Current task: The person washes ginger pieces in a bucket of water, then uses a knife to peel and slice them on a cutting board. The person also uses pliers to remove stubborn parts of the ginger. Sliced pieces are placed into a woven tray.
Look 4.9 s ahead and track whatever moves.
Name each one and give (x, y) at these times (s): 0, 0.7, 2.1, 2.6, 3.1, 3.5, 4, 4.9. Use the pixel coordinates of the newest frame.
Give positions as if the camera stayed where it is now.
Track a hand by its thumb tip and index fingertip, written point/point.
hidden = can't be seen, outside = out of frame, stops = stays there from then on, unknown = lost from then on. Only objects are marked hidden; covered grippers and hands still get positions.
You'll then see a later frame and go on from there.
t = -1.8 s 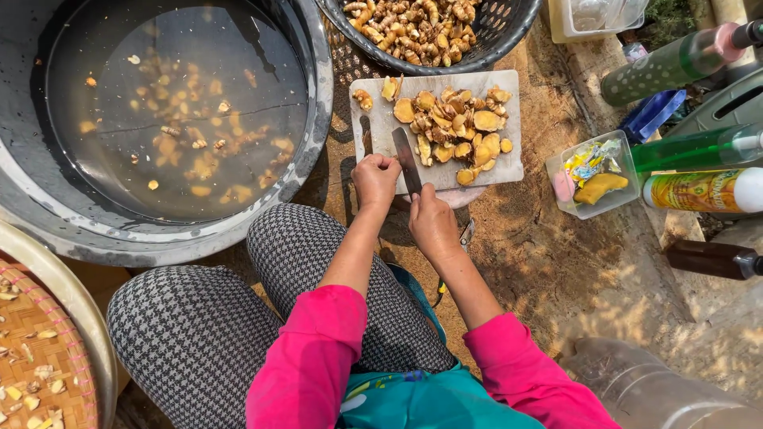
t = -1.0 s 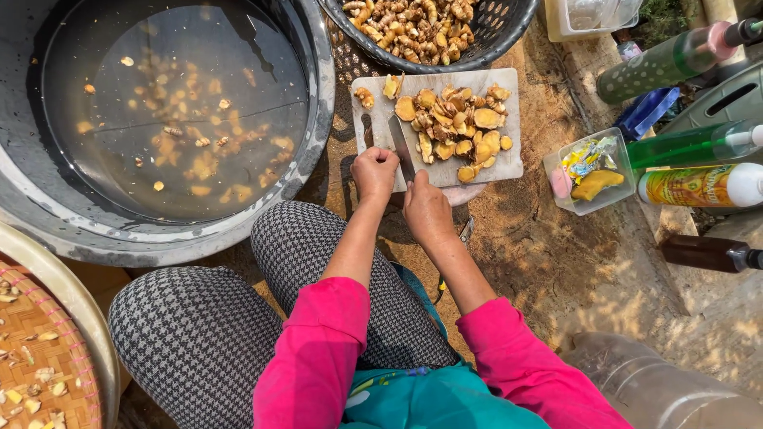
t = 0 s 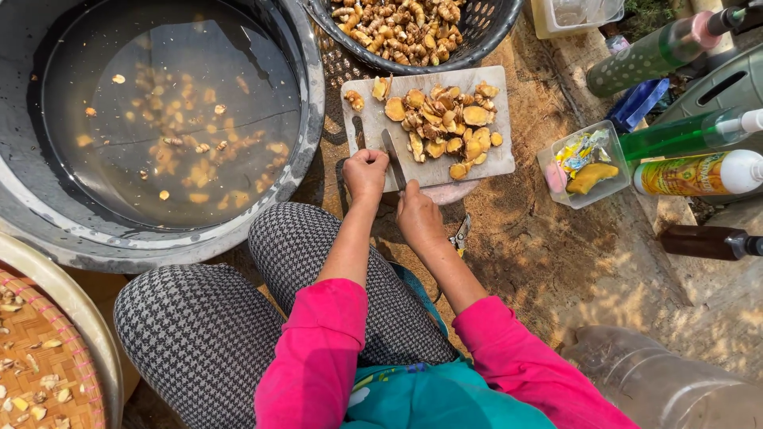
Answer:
broad-bladed knife with wooden handle: (396, 167) (427, 197) (418, 191) (429, 186) (445, 181) (442, 178) (442, 173) (436, 180)
small ginger piece: (377, 158) (398, 159) hidden hidden hidden hidden hidden hidden
yellow-brown ginger chunk: (380, 88) (380, 88) (380, 88) (380, 88) (392, 84) (378, 95) outside (390, 167)
right hand: (402, 193)/(411, 193) (429, 211)/(433, 216) (420, 204)/(418, 207) (428, 203)/(427, 206) (443, 200)/(440, 205) (441, 200)/(437, 202) (441, 192)/(442, 195) (437, 197)/(436, 199)

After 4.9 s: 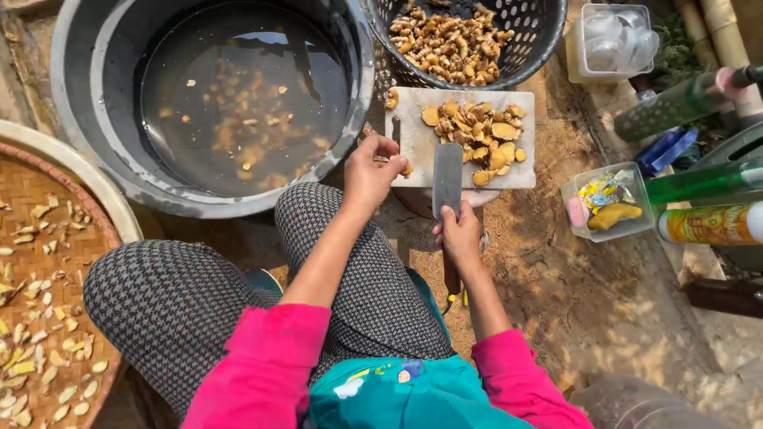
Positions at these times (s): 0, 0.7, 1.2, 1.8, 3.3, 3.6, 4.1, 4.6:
broad-bladed knife with wooden handle: (447, 192) (428, 172) (418, 169) (418, 165) (411, 152) (406, 163) (413, 158) (405, 161)
left hand: (399, 158)/(391, 148) (410, 172)/(406, 160) (407, 169)/(404, 163) (403, 166)/(400, 164) (400, 166)/(399, 166) (399, 169)/(398, 169) stops
right hand: (446, 207)/(445, 210) (432, 198)/(440, 203) (424, 197)/(431, 196) (423, 191)/(432, 193) (416, 176)/(426, 178) (413, 188)/(422, 188) stops

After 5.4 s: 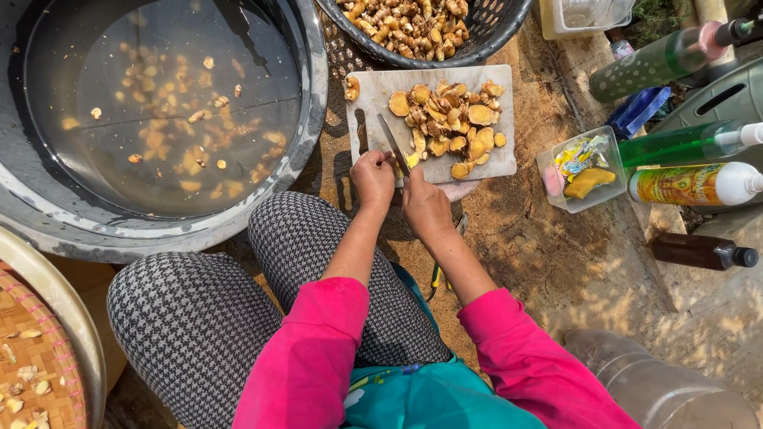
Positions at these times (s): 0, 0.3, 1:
broad-bladed knife with wooden handle: (397, 153) (419, 139) (411, 162)
left hand: (386, 161)/(388, 158) (381, 147)/(381, 144) (390, 158)/(390, 156)
right hand: (407, 181)/(416, 180) (421, 165)/(430, 168) (418, 186)/(428, 188)

